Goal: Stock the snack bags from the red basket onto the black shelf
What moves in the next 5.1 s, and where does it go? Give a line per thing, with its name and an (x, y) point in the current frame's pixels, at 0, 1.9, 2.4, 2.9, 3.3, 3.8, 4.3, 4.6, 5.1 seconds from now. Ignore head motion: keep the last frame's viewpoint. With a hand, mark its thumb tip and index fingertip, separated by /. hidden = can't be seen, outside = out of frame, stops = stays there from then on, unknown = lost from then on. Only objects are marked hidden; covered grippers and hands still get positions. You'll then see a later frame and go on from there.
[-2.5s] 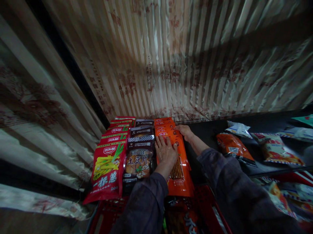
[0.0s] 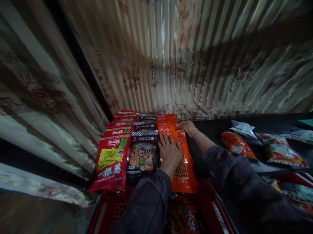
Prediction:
left hand: (178, 142)/(170, 135) (185, 156)/(177, 146) (188, 162)/(178, 149) (185, 160)/(176, 148) (184, 163)/(174, 151) (182, 165)/(172, 153) (179, 167)/(168, 154) (178, 166)/(166, 153) (177, 167)/(166, 154)

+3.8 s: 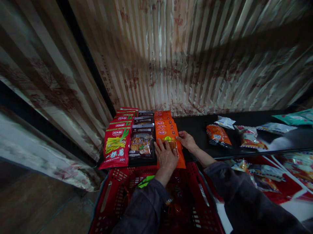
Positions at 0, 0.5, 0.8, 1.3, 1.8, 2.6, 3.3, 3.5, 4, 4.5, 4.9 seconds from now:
left hand: (173, 150)/(165, 141) (171, 152)/(163, 142) (170, 151)/(160, 142) (169, 152)/(160, 142) (167, 147)/(159, 139) (168, 147)/(161, 138) (168, 147)/(160, 139) (169, 147)/(161, 139) (168, 147)/(163, 138) stops
right hand: (177, 137)/(178, 135) (176, 136)/(176, 133) (178, 136)/(179, 133) (179, 134)/(178, 132) (179, 131)/(178, 130) (177, 132)/(175, 130) (177, 132)/(176, 129) (175, 135)/(176, 129) (167, 133)/(165, 128) (162, 132)/(163, 127) (161, 131)/(161, 125)

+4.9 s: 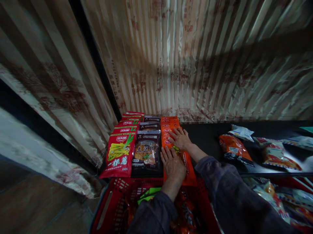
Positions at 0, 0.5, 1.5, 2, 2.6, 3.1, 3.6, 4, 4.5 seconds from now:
left hand: (177, 158)/(171, 148) (175, 157)/(172, 149) (177, 159)/(172, 149) (177, 156)/(172, 147) (180, 169)/(173, 156) (177, 168)/(170, 155) (174, 160)/(165, 149) (174, 157)/(166, 147) (174, 157)/(166, 147)
right hand: (168, 138)/(168, 132) (161, 130)/(160, 126) (168, 123)/(168, 121) (191, 145)/(189, 140) (191, 167)/(187, 157) (194, 164)/(189, 155) (195, 153)/(193, 145) (191, 146)/(189, 140) (190, 146)/(188, 141)

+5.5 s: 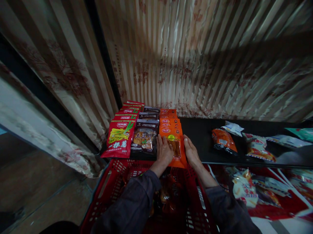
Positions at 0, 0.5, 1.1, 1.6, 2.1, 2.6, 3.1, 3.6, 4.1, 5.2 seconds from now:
left hand: (169, 145)/(164, 137) (169, 146)/(163, 137) (169, 146)/(164, 137) (171, 149)/(165, 140) (172, 149)/(166, 139) (175, 159)/(172, 147) (170, 177)/(171, 163) (172, 153)/(169, 142) (170, 146)/(167, 137) (171, 146)/(166, 137)
right hand: (185, 138)/(182, 135) (183, 137)/(181, 134) (186, 139)/(183, 136) (184, 141)/(180, 138) (184, 142)/(180, 139) (184, 154)/(181, 147) (183, 162)/(179, 154) (186, 142)/(182, 136) (179, 134)/(180, 129) (176, 132)/(177, 132)

